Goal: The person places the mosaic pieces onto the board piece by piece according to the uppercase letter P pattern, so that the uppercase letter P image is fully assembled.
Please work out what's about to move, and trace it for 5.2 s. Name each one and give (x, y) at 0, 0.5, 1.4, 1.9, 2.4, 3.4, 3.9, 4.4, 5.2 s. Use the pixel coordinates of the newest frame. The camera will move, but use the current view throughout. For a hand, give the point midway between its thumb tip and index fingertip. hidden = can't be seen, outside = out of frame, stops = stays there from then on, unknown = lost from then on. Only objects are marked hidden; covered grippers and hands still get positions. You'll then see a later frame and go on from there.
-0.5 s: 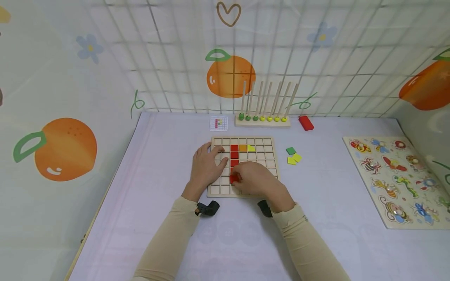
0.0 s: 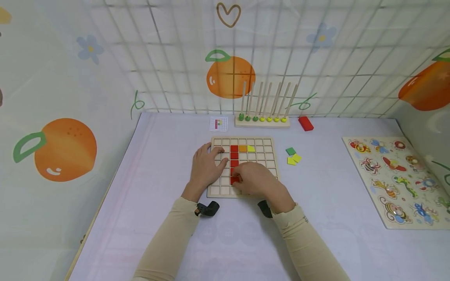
green square tile: (291, 151) (291, 151) (291, 151) (291, 152) (290, 153) (290, 151) (289, 151) (286, 148) (257, 156)
right hand: (233, 182) (233, 182) (243, 170) (271, 156) (284, 153) (291, 152) (291, 154) (287, 151) (259, 159)

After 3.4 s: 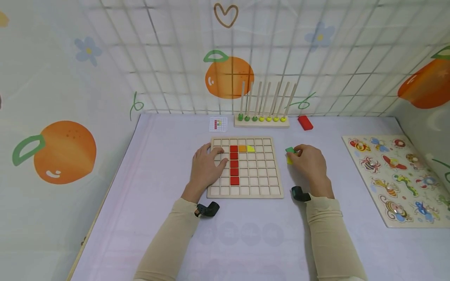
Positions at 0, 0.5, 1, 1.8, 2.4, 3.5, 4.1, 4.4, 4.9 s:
green square tile: (290, 151) (288, 150) (286, 148) (257, 156) (246, 162) stops
right hand: (291, 152) (291, 153) (287, 151) (259, 159) (246, 164) (243, 165) (266, 155) (285, 154) (288, 161)

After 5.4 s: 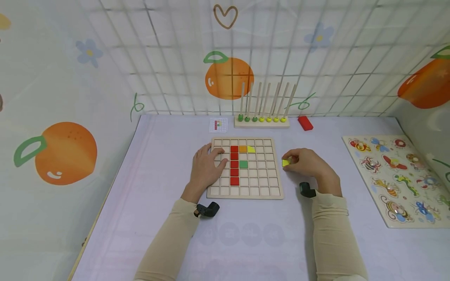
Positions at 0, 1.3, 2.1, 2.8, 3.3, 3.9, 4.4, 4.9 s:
yellow quarter-circle tile: (285, 162) (270, 157) (253, 163) stops
right hand: (282, 164) (267, 159) (248, 164) (251, 163) (251, 163) (268, 157) (293, 157) (296, 159)

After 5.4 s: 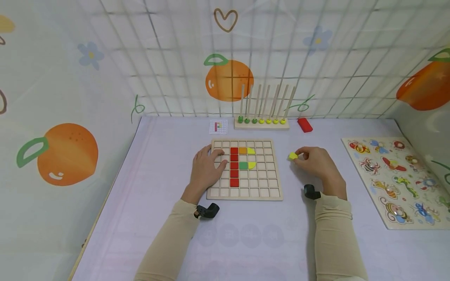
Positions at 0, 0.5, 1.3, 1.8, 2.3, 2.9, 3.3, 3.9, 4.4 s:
yellow square tile: (293, 156) (286, 154) (269, 155) (261, 155) (254, 155) (252, 154) stops
right hand: (295, 158) (287, 156) (270, 156) (263, 156) (255, 156) stops

